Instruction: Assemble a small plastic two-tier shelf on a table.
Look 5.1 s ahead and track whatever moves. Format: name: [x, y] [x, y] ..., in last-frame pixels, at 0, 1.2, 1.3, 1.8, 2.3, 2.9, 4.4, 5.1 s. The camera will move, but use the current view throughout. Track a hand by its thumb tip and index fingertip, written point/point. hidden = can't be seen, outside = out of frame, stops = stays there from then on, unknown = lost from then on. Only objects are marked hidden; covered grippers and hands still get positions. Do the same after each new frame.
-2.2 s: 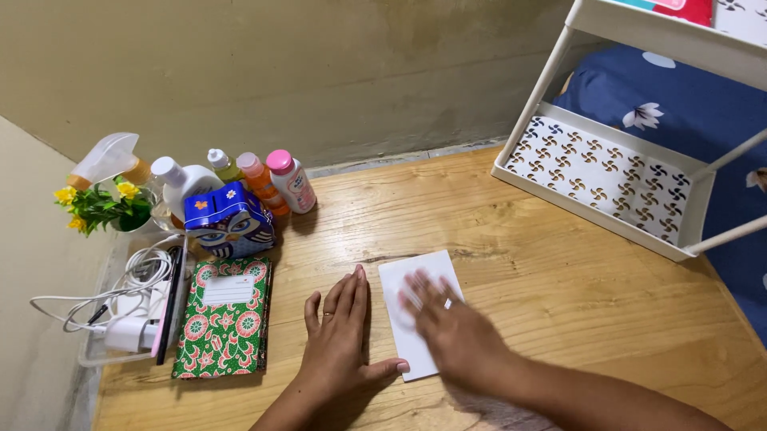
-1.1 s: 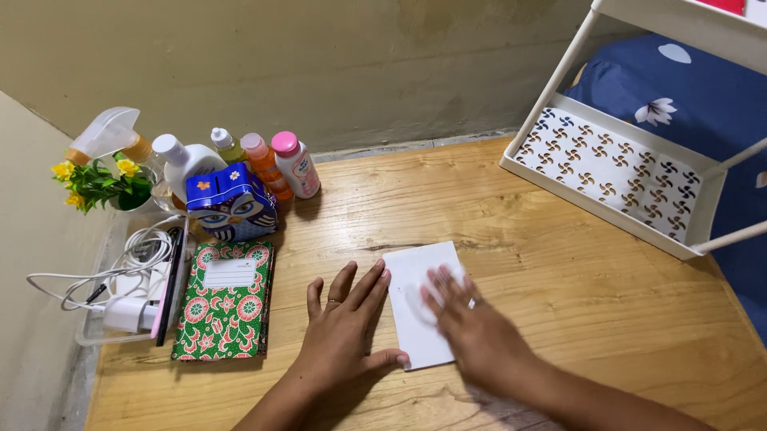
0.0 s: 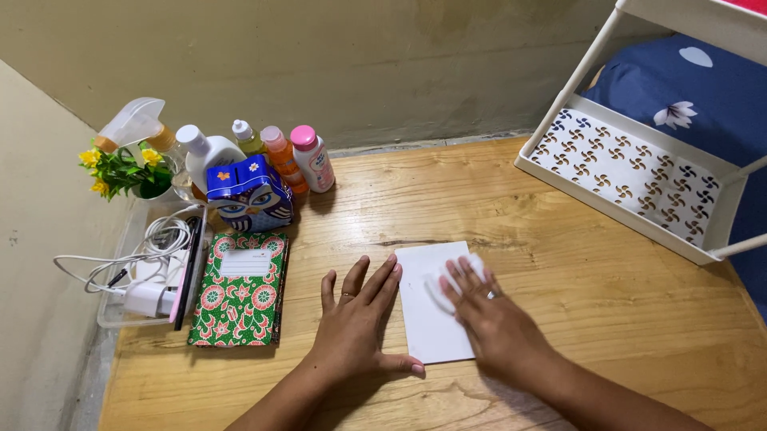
orange and white receipt pad: [439, 302] [438, 304] [439, 304] [440, 303] [441, 305] [439, 303] [442, 283] [421, 291]
folded white cloth: [455, 283] [446, 271] [438, 300] [450, 270] [408, 257] [435, 277] [494, 226] [493, 226]
left hand: [422, 381]/[393, 268] [420, 385]/[394, 270] [420, 382]/[393, 269] [420, 386]/[394, 269] [423, 382]/[376, 254] [422, 384]/[386, 258] [417, 308]/[425, 275] [384, 317]/[376, 285]
right hand: [461, 314]/[445, 278] [447, 299]/[431, 268] [448, 324]/[423, 291] [450, 295]/[437, 262] [406, 287]/[391, 255] [436, 307]/[415, 276] [485, 251]/[479, 219] [488, 251]/[480, 218]

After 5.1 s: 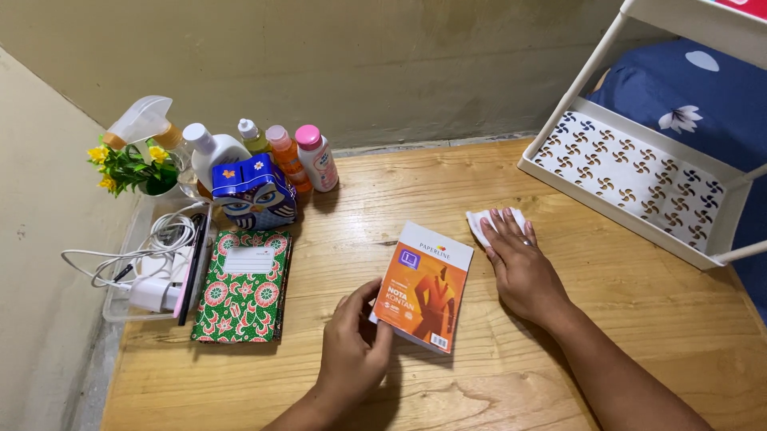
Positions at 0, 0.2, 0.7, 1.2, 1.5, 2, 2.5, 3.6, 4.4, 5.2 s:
orange and white receipt pad: [423, 289] [433, 297] [436, 313] [436, 308] [440, 312] [440, 312] [442, 311] [442, 308] [433, 307] [434, 303]
folded white cloth: [495, 225] [493, 226] [453, 258] [424, 295] [445, 261] [416, 277] [413, 277] [420, 328] [432, 316] [453, 279]
left hand: [385, 314]/[378, 282] [398, 339]/[390, 298] [416, 361]/[401, 304] [425, 373]/[391, 282] [428, 379]/[378, 274] [428, 378]/[376, 274] [429, 379]/[376, 274] [425, 383]/[404, 282] [409, 337]/[398, 275] [411, 360]/[397, 278]
right hand: [490, 250]/[482, 218] [491, 247]/[483, 218] [455, 287]/[440, 254] [434, 330]/[415, 291] [445, 297]/[427, 261] [423, 313]/[400, 278] [415, 311]/[395, 278] [436, 362]/[410, 320] [443, 355]/[417, 313] [455, 314]/[438, 274]

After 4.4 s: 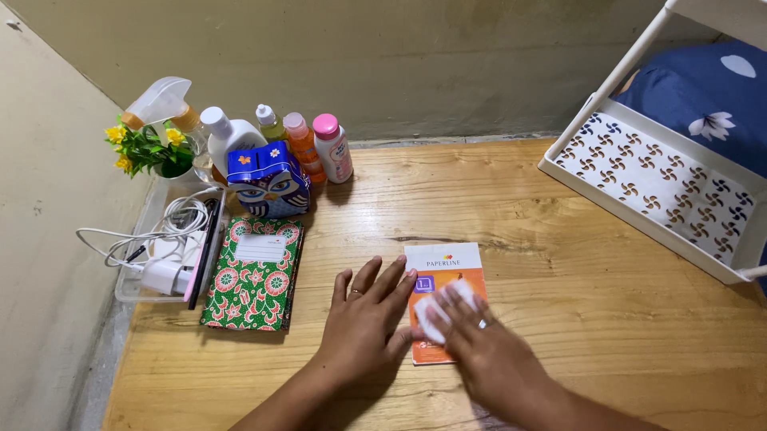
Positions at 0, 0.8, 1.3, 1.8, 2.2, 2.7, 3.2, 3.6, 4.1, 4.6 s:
folded white cloth: [445, 311] [468, 275] [444, 289] [423, 324] [431, 311] [471, 259] [441, 301] [446, 291] [453, 267] [420, 327]
left hand: [420, 331]/[412, 268] [421, 354]/[411, 271] [420, 373]/[411, 269] [410, 371]/[410, 269] [416, 374]/[410, 268] [420, 377]/[412, 270] [419, 379]/[406, 265] [420, 380]/[405, 264] [421, 380]/[406, 264] [422, 377]/[400, 258]
right hand: [453, 351]/[430, 308] [469, 311]/[453, 269] [454, 324]/[431, 288] [433, 365]/[407, 332] [443, 342]/[422, 306] [472, 290]/[457, 253] [449, 338]/[425, 301] [455, 320]/[436, 281] [456, 305]/[434, 270] [432, 364]/[406, 332]

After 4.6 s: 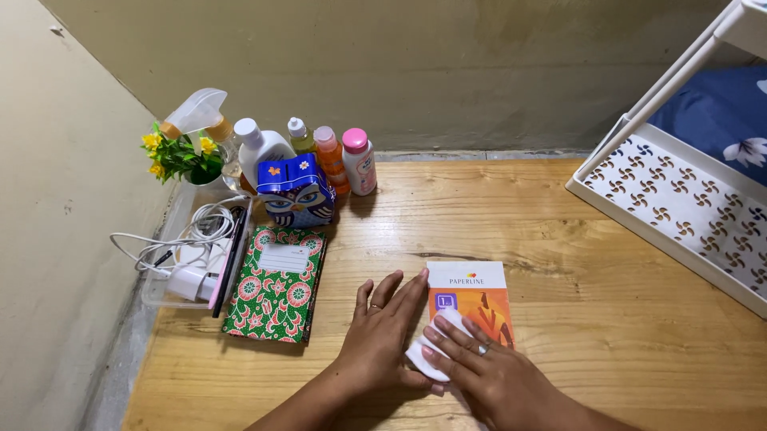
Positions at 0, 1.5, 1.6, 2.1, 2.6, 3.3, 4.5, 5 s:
folded white cloth: [440, 346] [465, 290] [469, 322] [485, 276] [476, 335] [477, 351] [444, 280] [442, 345]
left hand: [440, 397]/[421, 274] [437, 396]/[432, 288] [439, 396]/[432, 287] [438, 394]/[434, 289] [438, 393]/[435, 289] [439, 396]/[432, 290] [441, 398]/[409, 271] [441, 394]/[411, 269]
right hand: [451, 385]/[426, 350] [470, 327]/[452, 286] [484, 358]/[455, 316] [490, 310]/[467, 274] [482, 378]/[461, 335] [481, 388]/[465, 344] [445, 314]/[428, 278] [451, 387]/[428, 348]

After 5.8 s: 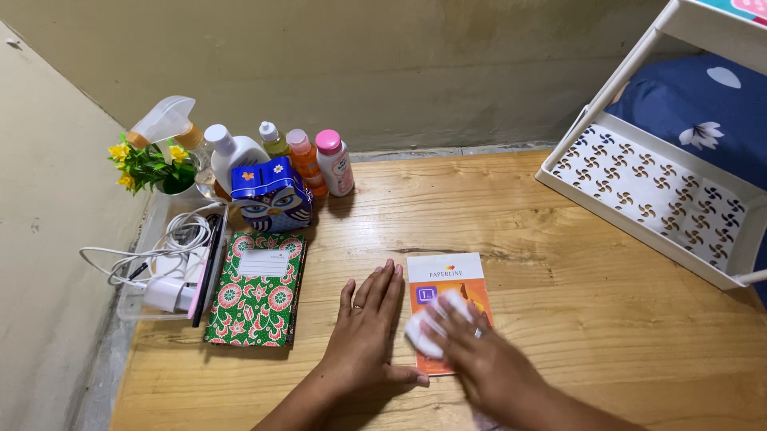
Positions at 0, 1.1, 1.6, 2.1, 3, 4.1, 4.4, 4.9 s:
orange and white receipt pad: [451, 312] [450, 312] [450, 305] [506, 265] outside outside outside outside
folded white cloth: [436, 323] [555, 256] stops
left hand: [426, 389]/[394, 268] [428, 384]/[400, 279] [428, 382]/[401, 279] [425, 376]/[404, 279] [398, 312]/[402, 277] [400, 311]/[401, 276] [394, 309]/[400, 275] [430, 381]/[403, 287]
right hand: [445, 361]/[422, 327] [474, 308]/[490, 278] [472, 302]/[482, 270] [535, 268]/[545, 231] outside outside outside [528, 260]/[527, 248]

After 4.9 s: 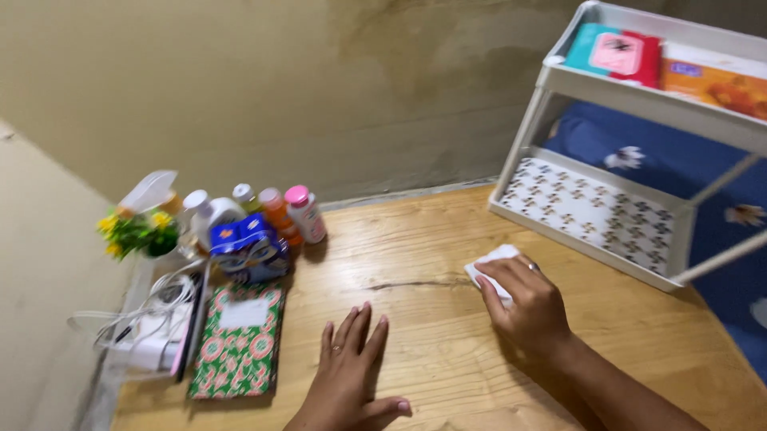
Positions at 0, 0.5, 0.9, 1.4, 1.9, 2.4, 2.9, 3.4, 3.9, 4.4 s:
folded white cloth: [497, 269] [497, 269] [497, 269] [497, 269] [497, 269] [502, 275] [502, 267] [438, 307] [432, 306] [420, 326]
green floral notebook: [237, 341] [237, 341] [233, 345] [265, 345] [323, 334] [345, 339] [389, 345] [417, 342] [418, 346] [415, 353]
left hand: [412, 409]/[378, 320] [374, 365]/[350, 313] [290, 346]/[240, 314] [305, 363]/[280, 319] [363, 363]/[345, 327] [384, 359]/[360, 335] [366, 361]/[365, 324] [392, 376]/[389, 323] [403, 407]/[373, 300] [401, 417]/[373, 299]
right hand: [481, 281]/[479, 270] [459, 312]/[457, 296] [463, 308]/[459, 295] [471, 297]/[468, 288] [475, 295]/[471, 287] [491, 288]/[486, 272] [490, 297]/[484, 270] [456, 332]/[436, 308] [443, 338]/[416, 317] [433, 357]/[404, 339]

